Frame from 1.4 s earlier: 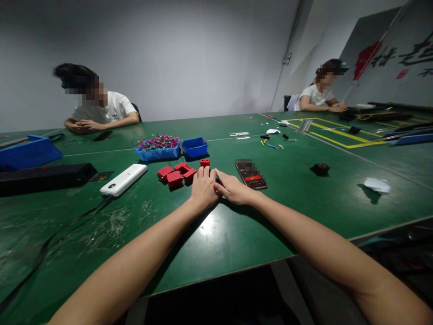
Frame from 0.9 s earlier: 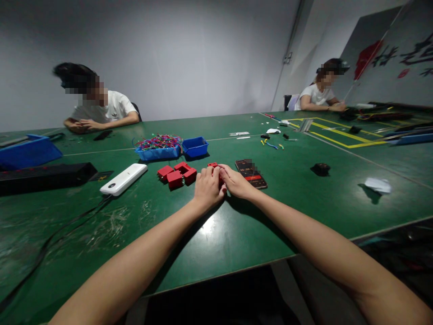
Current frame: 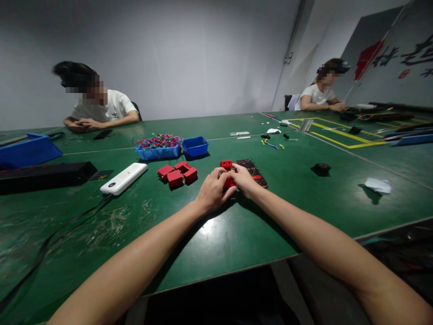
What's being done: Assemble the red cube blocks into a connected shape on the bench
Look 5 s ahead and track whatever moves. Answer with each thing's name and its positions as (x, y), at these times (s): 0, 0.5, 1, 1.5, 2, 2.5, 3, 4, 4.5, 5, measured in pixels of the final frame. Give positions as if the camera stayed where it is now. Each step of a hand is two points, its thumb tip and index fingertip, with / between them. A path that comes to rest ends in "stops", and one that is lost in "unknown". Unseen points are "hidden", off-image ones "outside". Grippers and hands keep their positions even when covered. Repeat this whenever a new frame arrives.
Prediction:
left hand: (234, 187)/(232, 179) (222, 174)/(223, 178) (220, 171)/(223, 180) (221, 172)/(223, 181) (221, 172)/(223, 183) stops

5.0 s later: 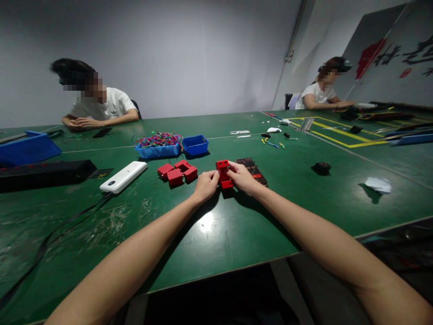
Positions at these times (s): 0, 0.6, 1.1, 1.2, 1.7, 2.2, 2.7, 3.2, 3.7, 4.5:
red U-shaped block: (224, 175) (223, 175) (224, 175) (224, 175) (224, 175) (224, 175) (226, 168) (224, 170) (223, 170) (226, 165)
left hand: (221, 171)/(222, 183) (220, 171)/(220, 183) (221, 171)/(221, 183) (222, 171)/(221, 184) (223, 171)/(220, 185) (223, 170)/(223, 181) (223, 168)/(224, 180) (221, 168)/(221, 181) (222, 170)/(224, 171) (231, 175)/(226, 171)
right hand: (223, 172)/(217, 166) (222, 170)/(217, 165) (223, 171)/(218, 164) (224, 172)/(218, 165) (224, 171)/(218, 163) (223, 176)/(218, 163) (224, 165)/(226, 151) (222, 167)/(223, 153) (223, 167)/(222, 157) (227, 161)/(226, 155)

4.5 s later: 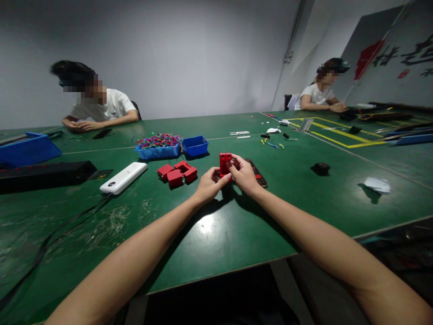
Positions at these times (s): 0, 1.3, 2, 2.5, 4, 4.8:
red U-shaped block: (225, 166) (216, 165) (220, 174) (223, 173) (220, 167) (218, 171)
left hand: (231, 176)/(226, 172) (216, 169)/(204, 160) (223, 181)/(218, 162) (226, 180)/(221, 164) (224, 175)/(219, 170) (223, 178)/(217, 171)
right hand: (227, 162)/(226, 155) (225, 163)/(221, 163) (220, 181)/(213, 169) (223, 178)/(220, 168) (227, 173)/(225, 156) (227, 179)/(220, 165)

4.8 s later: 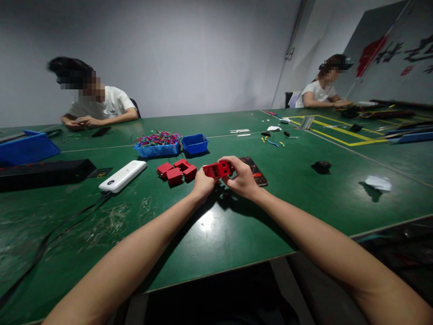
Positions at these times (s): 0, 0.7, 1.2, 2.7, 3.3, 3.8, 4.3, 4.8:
red U-shaped block: (218, 170) (216, 171) (219, 170) (221, 170) (224, 171) (227, 169) (227, 168) (224, 167)
left hand: (223, 176)/(217, 169) (217, 174)/(209, 162) (219, 175)/(210, 160) (220, 178)/(213, 160) (228, 177)/(221, 168) (232, 179)/(225, 171) (232, 178)/(224, 170) (229, 177)/(221, 168)
right hand: (227, 177)/(219, 163) (229, 176)/(219, 165) (231, 177)/(222, 166) (233, 177)/(220, 159) (229, 176)/(228, 154) (228, 173)/(227, 159) stops

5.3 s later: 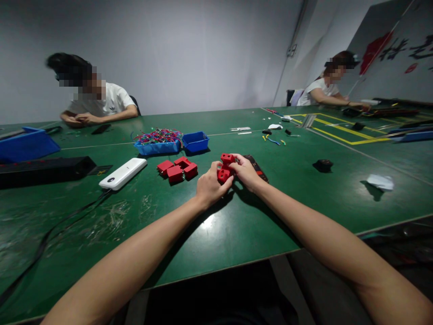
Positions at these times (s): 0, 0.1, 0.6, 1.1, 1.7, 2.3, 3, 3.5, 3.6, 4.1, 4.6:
red U-shaped block: (187, 165) (187, 165) (187, 165) (187, 165) (185, 163) (191, 165) (203, 167) stops
left hand: (232, 178)/(223, 165) (234, 180)/(222, 163) (229, 186)/(216, 174) (226, 183)/(216, 172) (218, 177)/(208, 164) (218, 177)/(214, 167) (218, 179)/(217, 165) (208, 175)/(203, 161) (208, 176)/(200, 161) (207, 174)/(190, 159) (207, 175)/(200, 162)

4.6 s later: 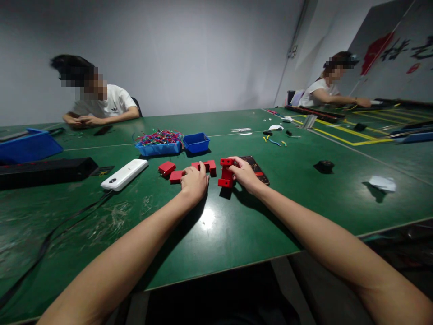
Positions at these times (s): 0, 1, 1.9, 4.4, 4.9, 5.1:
flat red square block: hidden (219, 182) (225, 164) (233, 162) stops
left hand: (208, 176)/(200, 162) (224, 183)/(218, 173) (217, 161)/(217, 174) (220, 160)/(216, 168) (220, 160)/(217, 169) unknown

